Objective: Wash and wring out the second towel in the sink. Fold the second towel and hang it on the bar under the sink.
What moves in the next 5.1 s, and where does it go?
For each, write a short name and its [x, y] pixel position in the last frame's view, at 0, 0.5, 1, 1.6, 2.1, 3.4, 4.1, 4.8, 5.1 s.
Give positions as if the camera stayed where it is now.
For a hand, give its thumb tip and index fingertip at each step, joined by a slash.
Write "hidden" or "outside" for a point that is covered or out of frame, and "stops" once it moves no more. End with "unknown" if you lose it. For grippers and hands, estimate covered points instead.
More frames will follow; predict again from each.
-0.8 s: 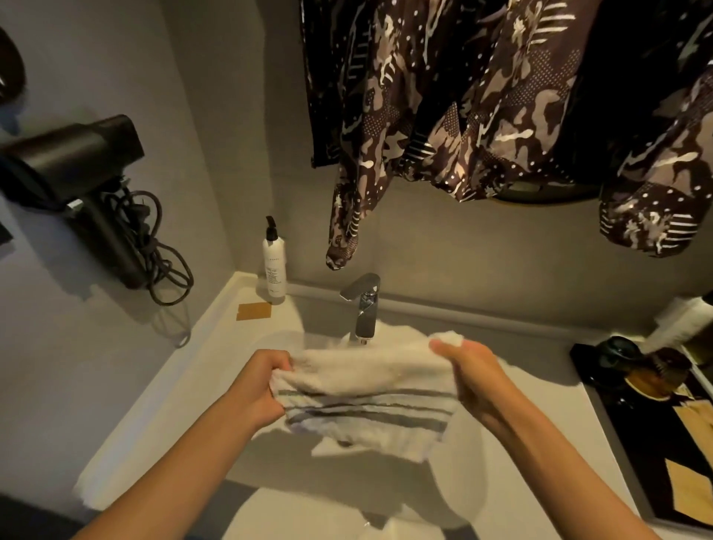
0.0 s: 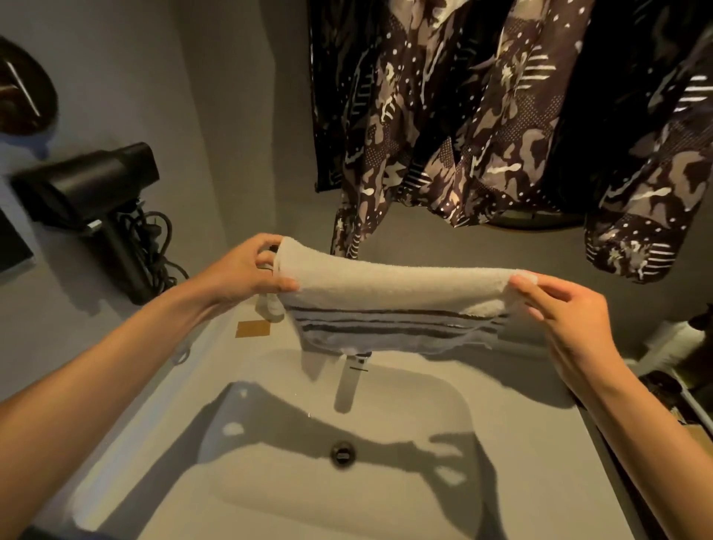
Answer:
white hand towel with gray stripes: [396, 303] [415, 288] [438, 255] [360, 404] [399, 467] outside outside outside outside
left hand: [296, 292]/[294, 245] [302, 194]/[320, 189] [411, 81]/[451, 57] [316, 331]/[323, 346] [376, 393]/[405, 416] outside outside outside outside
right hand: [511, 277]/[510, 276] [567, 291]/[544, 304] [580, 333]/[588, 363] [374, 349]/[364, 335] [420, 424]/[418, 401] outside outside outside outside

